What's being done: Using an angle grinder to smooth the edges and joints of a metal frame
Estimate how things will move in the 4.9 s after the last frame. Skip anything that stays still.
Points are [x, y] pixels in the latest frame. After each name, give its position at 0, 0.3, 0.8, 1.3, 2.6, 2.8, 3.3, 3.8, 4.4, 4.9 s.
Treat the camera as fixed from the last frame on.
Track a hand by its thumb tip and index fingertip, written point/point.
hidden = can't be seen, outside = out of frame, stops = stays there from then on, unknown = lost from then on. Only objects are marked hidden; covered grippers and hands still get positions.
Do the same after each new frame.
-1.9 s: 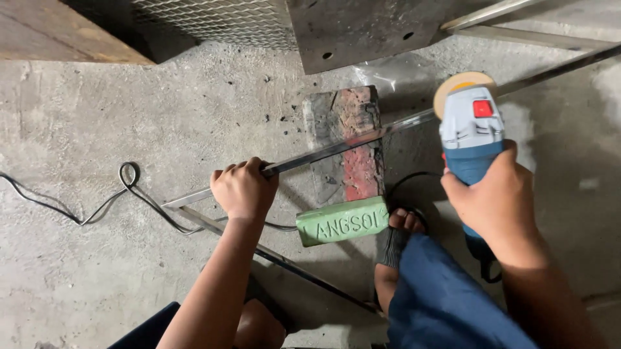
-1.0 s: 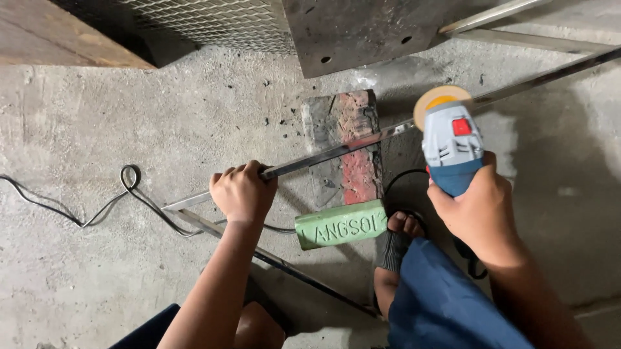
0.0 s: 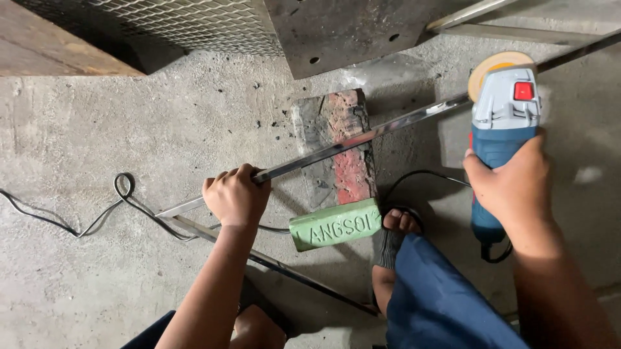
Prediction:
right hand: [472, 152]/[517, 148] [455, 162]/[498, 143] [482, 150]/[529, 141] [503, 139]/[550, 129] [495, 162]/[541, 145] [503, 160]/[548, 147] [500, 155]/[545, 145] [495, 152]/[540, 134] [488, 164]/[530, 154] [485, 156]/[531, 144]

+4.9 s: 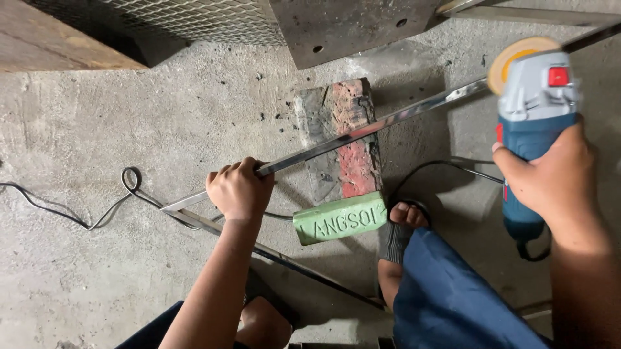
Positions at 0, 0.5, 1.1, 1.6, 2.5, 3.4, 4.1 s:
right hand: [499, 146]/[549, 133] [493, 143]/[547, 133] [485, 152]/[530, 137] [478, 151]/[526, 137] [445, 172]/[486, 156] [436, 177]/[481, 152] [410, 189]/[438, 157]

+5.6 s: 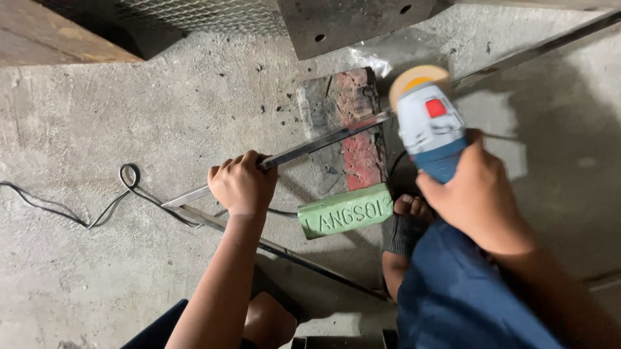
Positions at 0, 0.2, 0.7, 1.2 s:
right hand: [425, 176]/[461, 143] [468, 155]/[520, 134] [437, 169]/[474, 140] [502, 122]/[562, 109]

